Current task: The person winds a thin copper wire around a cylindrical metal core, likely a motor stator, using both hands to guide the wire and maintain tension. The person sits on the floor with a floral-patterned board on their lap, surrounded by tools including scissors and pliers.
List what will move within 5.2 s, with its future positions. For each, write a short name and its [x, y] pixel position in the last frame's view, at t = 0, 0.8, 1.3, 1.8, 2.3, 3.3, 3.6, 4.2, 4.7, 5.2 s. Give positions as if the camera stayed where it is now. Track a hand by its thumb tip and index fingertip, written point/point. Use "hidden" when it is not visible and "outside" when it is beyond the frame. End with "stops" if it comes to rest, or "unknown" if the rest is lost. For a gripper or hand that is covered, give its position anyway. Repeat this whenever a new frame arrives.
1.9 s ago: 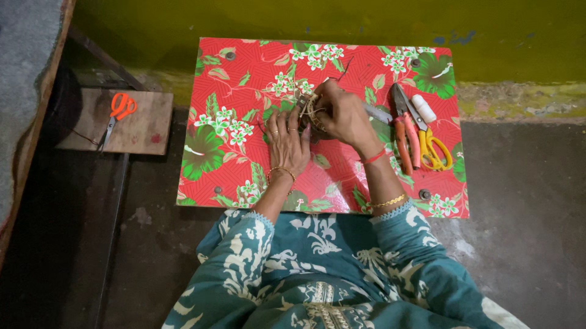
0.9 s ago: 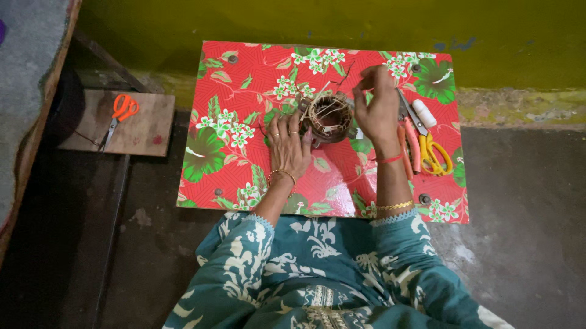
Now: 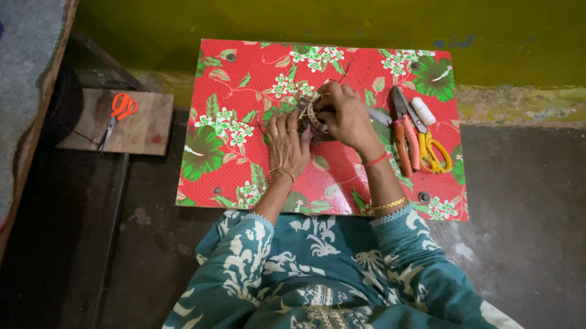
thin cream binding string: [316, 106] [313, 108] [327, 108] [330, 102] [313, 110] [313, 109] [331, 106] [311, 109] [318, 109] [312, 110]
right hand: [326, 114]/[325, 98] [320, 116]/[321, 103] [345, 97]/[353, 77] [345, 96]/[350, 82] [322, 110]/[322, 99] [331, 101]/[332, 92] [361, 91]/[365, 76] [325, 108]/[326, 98] [335, 104]/[335, 91] [324, 108]/[325, 97]

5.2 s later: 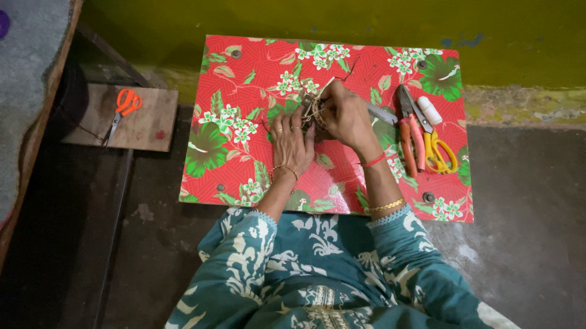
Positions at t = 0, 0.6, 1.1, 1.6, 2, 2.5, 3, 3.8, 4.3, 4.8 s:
thin cream binding string: [316, 108] [373, 87] [343, 109] [332, 114] stops
left hand: [313, 128]/[299, 105] [313, 128]/[298, 106] [313, 127]/[298, 106] [322, 127]/[312, 123] [323, 124]/[314, 119] [317, 121]/[313, 120] [316, 119]/[308, 119] [315, 124]/[313, 120] [310, 116]/[307, 119] [318, 116]/[311, 119]
right hand: [328, 107]/[330, 95] [410, 78]/[420, 68] [392, 81]/[391, 76] [368, 102]/[371, 97] [361, 107]/[367, 100] stops

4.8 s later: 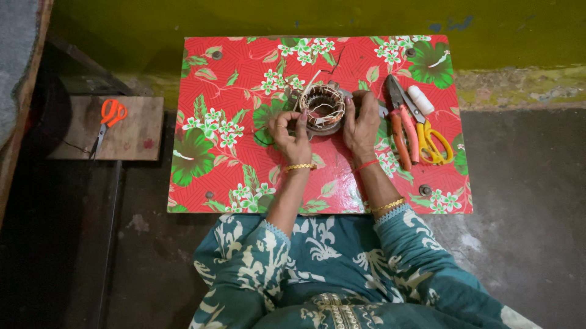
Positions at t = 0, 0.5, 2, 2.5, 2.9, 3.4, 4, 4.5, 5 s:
thin cream binding string: [319, 109] [320, 108] [319, 112] [292, 108] [292, 115] [302, 105] [278, 123] [285, 109] [276, 125]
left hand: [305, 114]/[298, 117] [303, 111]/[297, 117] [300, 116]/[296, 117] [274, 102]/[271, 102] [256, 93]/[277, 92] [280, 124]/[276, 105] [250, 109]/[262, 96] [249, 104]/[247, 88] [249, 107]/[249, 94]
right hand: [349, 97]/[356, 97] [349, 98]/[354, 100] [341, 194]/[319, 181] [326, 98]/[316, 83] [294, 136]/[300, 131] [320, 93]/[309, 78] [280, 129]/[273, 134] [311, 109]/[305, 97] [300, 122]/[302, 119]

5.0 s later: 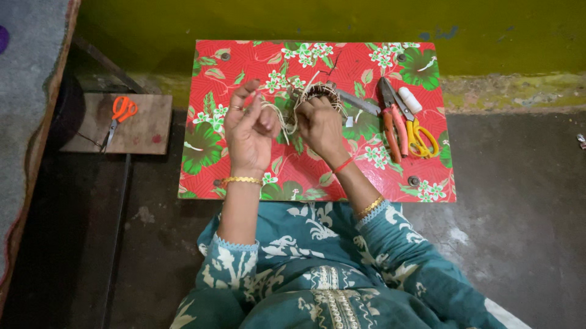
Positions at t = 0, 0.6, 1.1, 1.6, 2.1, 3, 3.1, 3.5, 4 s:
thin cream binding string: [280, 117] [288, 118] [286, 108] [299, 108] [289, 126] [304, 114] stops
left hand: [258, 98]/[258, 87] [274, 116]/[269, 104] [300, 121]/[295, 113] [297, 123]/[294, 117] [279, 119]/[281, 108] [307, 126]/[301, 127] [306, 126]/[301, 126] [304, 124]/[301, 126] [318, 130]/[305, 127]
right hand: [301, 116]/[302, 114] [319, 117]/[324, 112] [312, 122]/[315, 111] [303, 120]/[304, 116] [293, 120]/[296, 116] [326, 106]/[324, 97] [325, 106]/[324, 98] [323, 94]/[322, 87] [332, 100]/[329, 93]

